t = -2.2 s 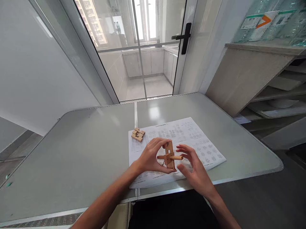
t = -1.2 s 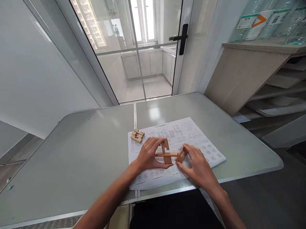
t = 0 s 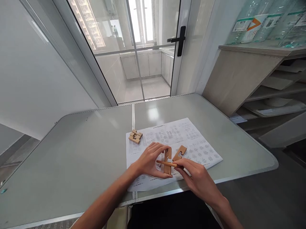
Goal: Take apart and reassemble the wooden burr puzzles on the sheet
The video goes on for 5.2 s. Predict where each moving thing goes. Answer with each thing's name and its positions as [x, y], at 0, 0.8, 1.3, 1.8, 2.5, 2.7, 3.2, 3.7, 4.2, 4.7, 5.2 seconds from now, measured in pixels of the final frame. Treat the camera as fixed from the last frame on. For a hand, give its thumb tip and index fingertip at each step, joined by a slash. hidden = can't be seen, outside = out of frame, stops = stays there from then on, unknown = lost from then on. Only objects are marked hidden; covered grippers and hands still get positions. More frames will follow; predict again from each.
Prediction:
flat brown notched puzzle plank: [180, 153] [180, 153] [180, 153] [180, 153] [180, 153] [180, 153] [180, 153] [180, 153] [180, 153] [176, 154] [165, 147]
flat brown notched puzzle plank: [168, 160] [165, 158] [164, 157] [166, 159] [165, 157] [165, 157] [167, 155] [165, 148] [165, 150] [164, 150] [165, 143]
flat brown puzzle plank with closed slot: [167, 163] [164, 161] [164, 167] [164, 168] [165, 168] [164, 168] [171, 162] [168, 171] [189, 157] [183, 158] [166, 152]
left hand: [173, 179]/[171, 150] [170, 176]/[170, 148] [170, 175]/[171, 147] [170, 177]/[173, 148] [170, 176]/[171, 148] [169, 175]/[172, 146] [165, 157]/[171, 150] [164, 152]/[161, 156] [165, 152]/[158, 158] [167, 155]/[164, 149] [168, 158]/[167, 142]
right hand: [178, 167]/[172, 167] [173, 164]/[170, 167] [172, 172]/[169, 174] [174, 174]/[167, 173] [174, 173]/[168, 172] [173, 174]/[168, 173] [181, 158]/[178, 165] [178, 166]/[177, 175] [192, 150]/[196, 159] [184, 153]/[185, 149] [179, 158]/[175, 152]

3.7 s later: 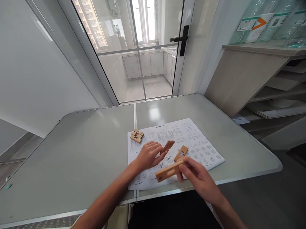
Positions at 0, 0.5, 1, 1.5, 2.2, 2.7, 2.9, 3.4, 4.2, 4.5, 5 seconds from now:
flat brown notched puzzle plank: [181, 153] [181, 153] [178, 153] [167, 146] [166, 148] [143, 151] [139, 149] [137, 148] stops
flat brown notched puzzle plank: [167, 148] [167, 150] [166, 150] [168, 143] [152, 143] [141, 144] [137, 144] stops
flat brown puzzle plank with closed slot: [170, 170] [190, 157] [184, 158] [167, 152] [167, 151] [145, 158] [140, 155] [137, 154] stops
left hand: [166, 152]/[163, 156] [166, 152]/[160, 158] [169, 154]/[166, 149] [169, 158]/[169, 142] [166, 153]/[171, 144] [145, 162]/[150, 153] [137, 159]/[140, 148] [123, 128]/[123, 127] [133, 136]/[132, 131] [136, 138]/[137, 131] [138, 138]/[139, 131]
right hand: [181, 166]/[179, 175] [194, 150]/[198, 160] [186, 153]/[187, 150] [181, 158]/[177, 152] [184, 159]/[180, 157] stops

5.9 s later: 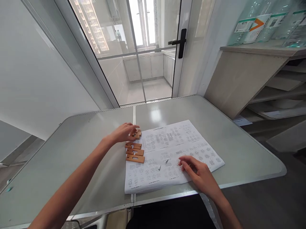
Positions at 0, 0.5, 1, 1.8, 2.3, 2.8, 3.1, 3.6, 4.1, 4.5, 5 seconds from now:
pale notched wooden puzzle bar: [138, 130] [143, 129] [174, 149] [174, 149] [168, 148] [166, 145] [164, 140] [154, 131] [150, 132] [145, 131] [156, 135]
pale notched wooden puzzle bar: [136, 134] [141, 132] [173, 154] [172, 156] [173, 155] [173, 155] [171, 152] [159, 134] [157, 134] [161, 131] [156, 132]
pale wooden puzzle bar with small notch: [135, 137] [141, 135] [172, 158] [171, 160] [171, 164] stops
left hand: [137, 138]/[141, 129] [142, 137]/[144, 127] [172, 160]/[176, 147] [171, 152]/[168, 151] [166, 146]/[165, 147] [166, 150]/[164, 146] [164, 143]/[163, 142] [157, 136]/[156, 135] [151, 132]/[153, 137] [149, 133]/[152, 131] [155, 137]/[158, 143]
right hand: [183, 162]/[178, 162] [183, 162]/[179, 161] [183, 161]/[179, 160] [176, 164]/[173, 159] [173, 166]/[175, 164] [179, 155]/[178, 151] [175, 154]/[175, 153] [160, 136]/[157, 136] [158, 137]/[158, 136] [162, 134]/[161, 132] [162, 135]/[161, 133]

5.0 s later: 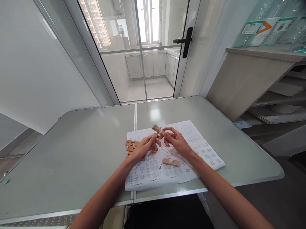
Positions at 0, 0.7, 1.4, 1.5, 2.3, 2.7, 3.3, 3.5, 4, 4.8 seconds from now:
pale notched wooden puzzle bar: [158, 134] [158, 130] [159, 130] [159, 129] [159, 132] [166, 144] stops
pale notched wooden puzzle bar: [158, 130] [156, 132] [158, 132] [158, 132] [164, 126] [164, 126] [167, 124] [168, 123] [167, 127] [167, 124]
pale wooden puzzle bar with small notch: [171, 162] [171, 162] [171, 162] [171, 162] [171, 162] [171, 162] [165, 143] [162, 138] [163, 138] [159, 132]
left hand: [157, 135]/[160, 141] [157, 135]/[158, 141] [158, 135]/[161, 141] [158, 135]/[161, 141] [160, 136]/[161, 136] [164, 147]/[163, 142] [164, 143]/[163, 141] [160, 137]/[163, 140] [161, 138]/[165, 140] [156, 134]/[164, 139]
right hand: [164, 134]/[162, 131] [161, 137]/[163, 136] [163, 138]/[163, 137] [163, 139]/[162, 138] [166, 133]/[168, 131] [166, 132]/[169, 131] [169, 129]/[170, 129] [171, 129]/[168, 131] [171, 132]/[167, 131] [171, 129]/[170, 130]

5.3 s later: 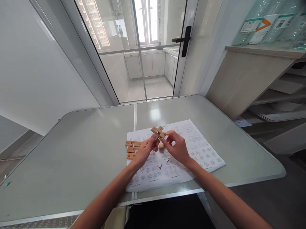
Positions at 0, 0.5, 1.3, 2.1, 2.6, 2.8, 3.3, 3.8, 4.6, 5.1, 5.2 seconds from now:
pale notched wooden puzzle bar: [162, 146] [162, 146] [162, 146] [162, 146] [165, 138] [164, 133] [162, 132] [161, 131] [160, 139] [159, 139] [158, 140]
pale notched wooden puzzle bar: [158, 133] [157, 135] [159, 139] [155, 135] [154, 135] [156, 137] [154, 136] [154, 135] [158, 141] stops
pale wooden puzzle bar with small notch: [159, 131] [159, 132] [158, 135] [152, 131] [151, 131] [153, 132] [151, 131] [151, 130] [157, 135] stops
left hand: [156, 135]/[157, 147] [155, 134]/[158, 146] [157, 136]/[156, 146] [150, 130]/[152, 140] [149, 130]/[150, 139] [151, 131]/[150, 140] [149, 130]/[148, 139] [148, 130]/[148, 138] [154, 134]/[155, 141] stops
right hand: [161, 139]/[164, 138] [160, 142]/[161, 141] [162, 137]/[165, 141] [161, 138]/[163, 140] [161, 138]/[162, 140] [164, 133]/[164, 136] [163, 134]/[163, 138] [167, 132]/[164, 135] [163, 138]/[159, 140] [162, 139]/[155, 138] [162, 137]/[154, 139]

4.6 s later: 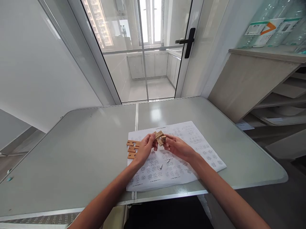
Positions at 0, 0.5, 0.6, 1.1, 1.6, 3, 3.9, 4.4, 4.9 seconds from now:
pale notched wooden puzzle bar: [163, 139] [162, 139] [161, 140] [160, 142] [162, 143] [171, 132] [187, 129] stops
pale notched wooden puzzle bar: [160, 141] [159, 141] [159, 142] [158, 144] [161, 145] [169, 131] [187, 131] stops
pale wooden puzzle bar with small notch: [158, 135] [157, 135] [158, 136] [158, 138] [158, 140] [168, 128] [186, 126] stops
left hand: [155, 134]/[157, 142] [153, 133]/[155, 139] [154, 134]/[156, 140] [154, 135]/[155, 138] [165, 148]/[162, 136] [163, 143]/[155, 130] [156, 143]/[159, 139] [133, 140]/[133, 142] [136, 142]/[133, 148]
right hand: [165, 139]/[160, 140] [164, 140]/[157, 138] [164, 137]/[156, 140] [162, 140]/[158, 144] [163, 139]/[158, 147] [173, 128]/[173, 136] [160, 142]/[161, 145] [159, 146]/[158, 150] [156, 153]/[154, 154]

